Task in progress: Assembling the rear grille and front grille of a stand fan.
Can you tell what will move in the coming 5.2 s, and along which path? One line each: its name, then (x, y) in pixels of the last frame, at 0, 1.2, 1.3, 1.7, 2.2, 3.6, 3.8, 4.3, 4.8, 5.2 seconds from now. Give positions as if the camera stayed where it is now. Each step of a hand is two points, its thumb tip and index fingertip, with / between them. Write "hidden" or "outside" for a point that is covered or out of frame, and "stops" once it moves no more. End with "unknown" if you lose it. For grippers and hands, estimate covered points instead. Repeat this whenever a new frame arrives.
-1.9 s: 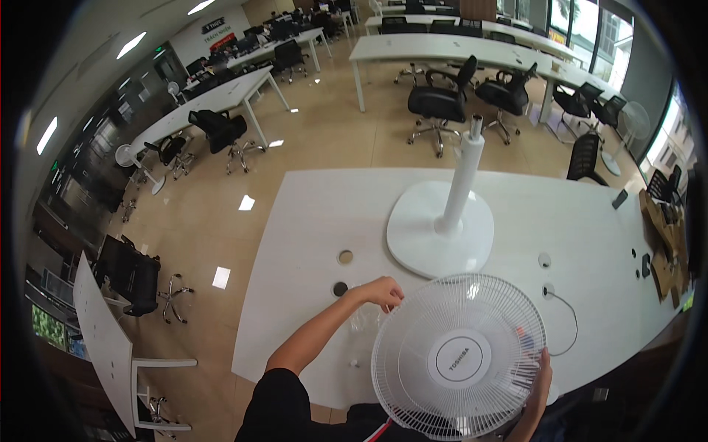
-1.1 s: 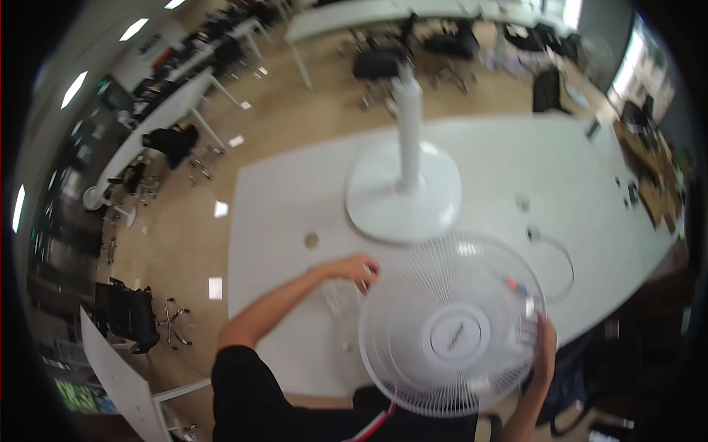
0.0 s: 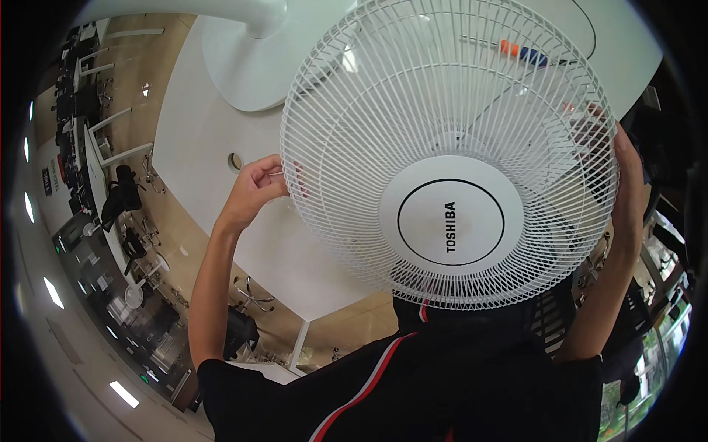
white Toshiba fan head with wire grilles: (449, 166) (464, 164) (469, 166) (474, 164) (482, 166) (568, 149) (573, 149) (521, 143) (470, 151) (462, 165)
left hand: (289, 182)/(300, 165) (346, 222)/(291, 171) (347, 222)/(289, 169) (300, 185)/(290, 165) (347, 239)/(304, 234) (578, 206)/(609, 151) (581, 204)/(609, 150) (492, 306)/(439, 292) (407, 307)/(399, 263) (376, 313)/(377, 274)
right hand: (615, 133)/(593, 111) (606, 122)/(580, 116) (604, 128)/(575, 119) (596, 128)/(567, 121) (589, 119)/(558, 111) (583, 146)/(539, 146) (583, 141)/(544, 146) (597, 128)/(555, 142) (603, 180)/(554, 131) (595, 133)/(553, 71)

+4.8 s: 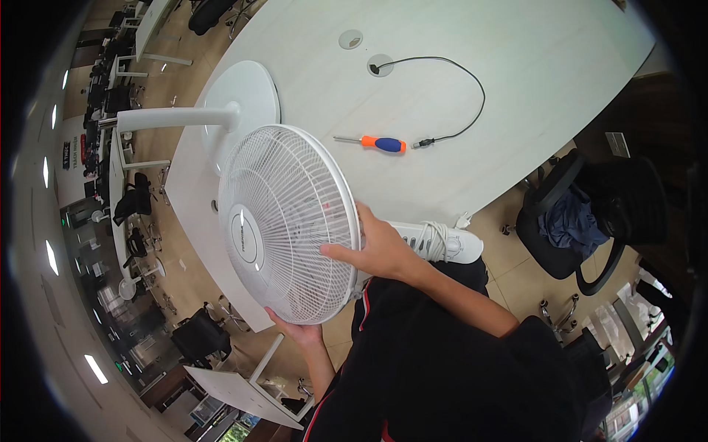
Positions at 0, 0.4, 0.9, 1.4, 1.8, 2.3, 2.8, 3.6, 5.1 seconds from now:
white Toshiba fan head with wire grilles: (290, 224) (293, 231) (291, 240) (288, 241) (300, 235) (300, 234) (303, 232) (291, 237) (297, 228)
left hand: (265, 308)/(275, 285) (258, 310)/(274, 292) (255, 296)/(265, 278) (278, 261)/(248, 208) (285, 260)/(304, 182) (286, 255)/(299, 182) (295, 249)/(309, 181) (255, 295)/(270, 283) (255, 294)/(274, 276)
right hand: (324, 246)/(345, 212) (313, 217)/(338, 171) (309, 227)/(335, 179) (300, 251)/(322, 191) (303, 254)/(326, 193) (303, 249)/(319, 196) (319, 232)/(338, 194) (308, 226)/(328, 172) (292, 147)/(341, 133)

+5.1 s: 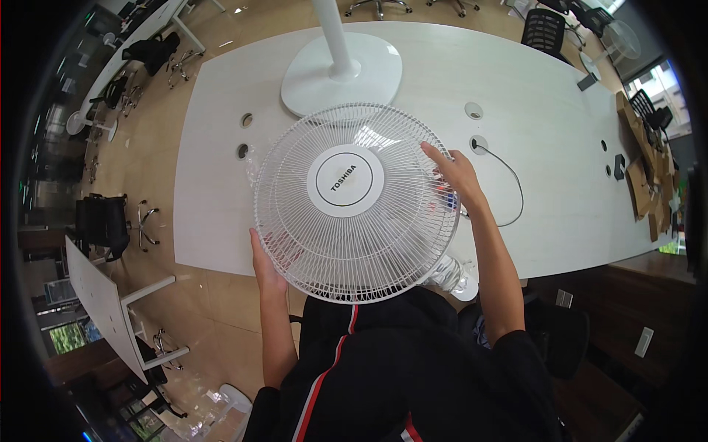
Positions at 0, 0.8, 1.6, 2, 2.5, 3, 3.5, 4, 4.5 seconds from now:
white Toshiba fan head with wire grilles: (355, 202) (356, 204) (357, 181) (359, 163) (359, 171) (364, 177) (367, 178) (364, 179) (363, 183)
left hand: (251, 228)/(273, 224) (255, 240)/(289, 233) (255, 203)/(282, 200) (261, 185)/(284, 181) (325, 244)/(335, 240) (326, 245)/(334, 241) unknown
right hand: (425, 147)/(441, 166) (452, 160)/(438, 174) (461, 174)/(442, 180) (461, 161)/(441, 168) (454, 167)/(436, 173) (433, 221)/(418, 217) (426, 216)/(419, 220) (421, 215)/(413, 219) (419, 219)/(417, 227)

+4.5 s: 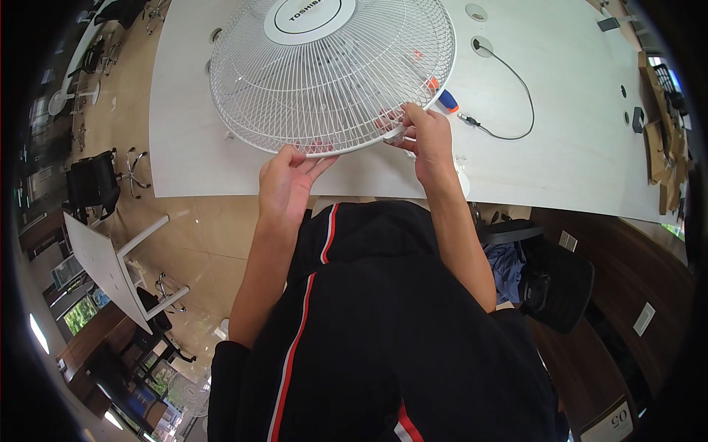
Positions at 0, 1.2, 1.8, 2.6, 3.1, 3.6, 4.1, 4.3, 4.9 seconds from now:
white Toshiba fan head with wire grilles: (330, 64) (324, 64) (326, 73) (354, 39) (372, 30) (365, 21) (361, 17) (359, 15) (355, 14)
left hand: (300, 150)/(310, 146) (279, 144)/(294, 141) (282, 154)/(297, 148) (324, 105)/(326, 110) (347, 78)/(345, 88) (367, 67)/(370, 75) (385, 73)/(365, 74) (345, 83)/(309, 55) (333, 56)/(333, 42)
right hand: (404, 107)/(401, 118) (396, 126)/(389, 131) (390, 136)/(386, 124) (439, 93)/(421, 99) (417, 117)/(432, 96) (382, 100)/(394, 79) (385, 93)/(405, 78) (385, 94)/(408, 81) (357, 89)/(378, 72)

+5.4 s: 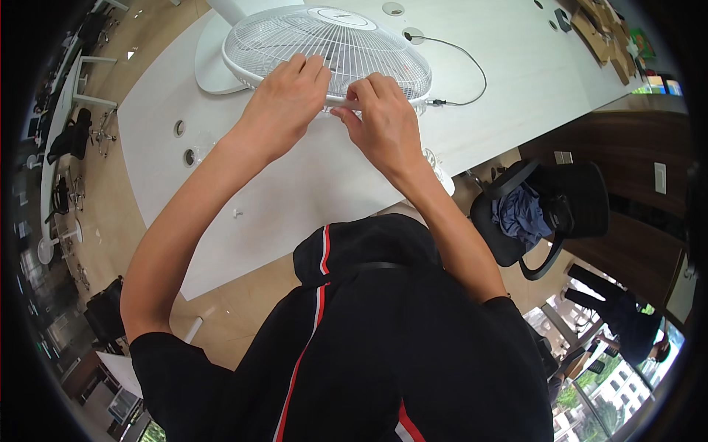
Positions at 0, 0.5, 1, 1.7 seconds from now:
white Toshiba fan head with wire grilles: (329, 57) (323, 62) (328, 61) (343, 61)
left hand: (314, 102)/(314, 88) (320, 106)/(321, 93) (320, 116)/(322, 102) (311, 121)/(319, 104)
right hand: (340, 111)/(352, 98) (345, 123)/(355, 103) (351, 123)/(360, 105) (347, 127)/(355, 113)

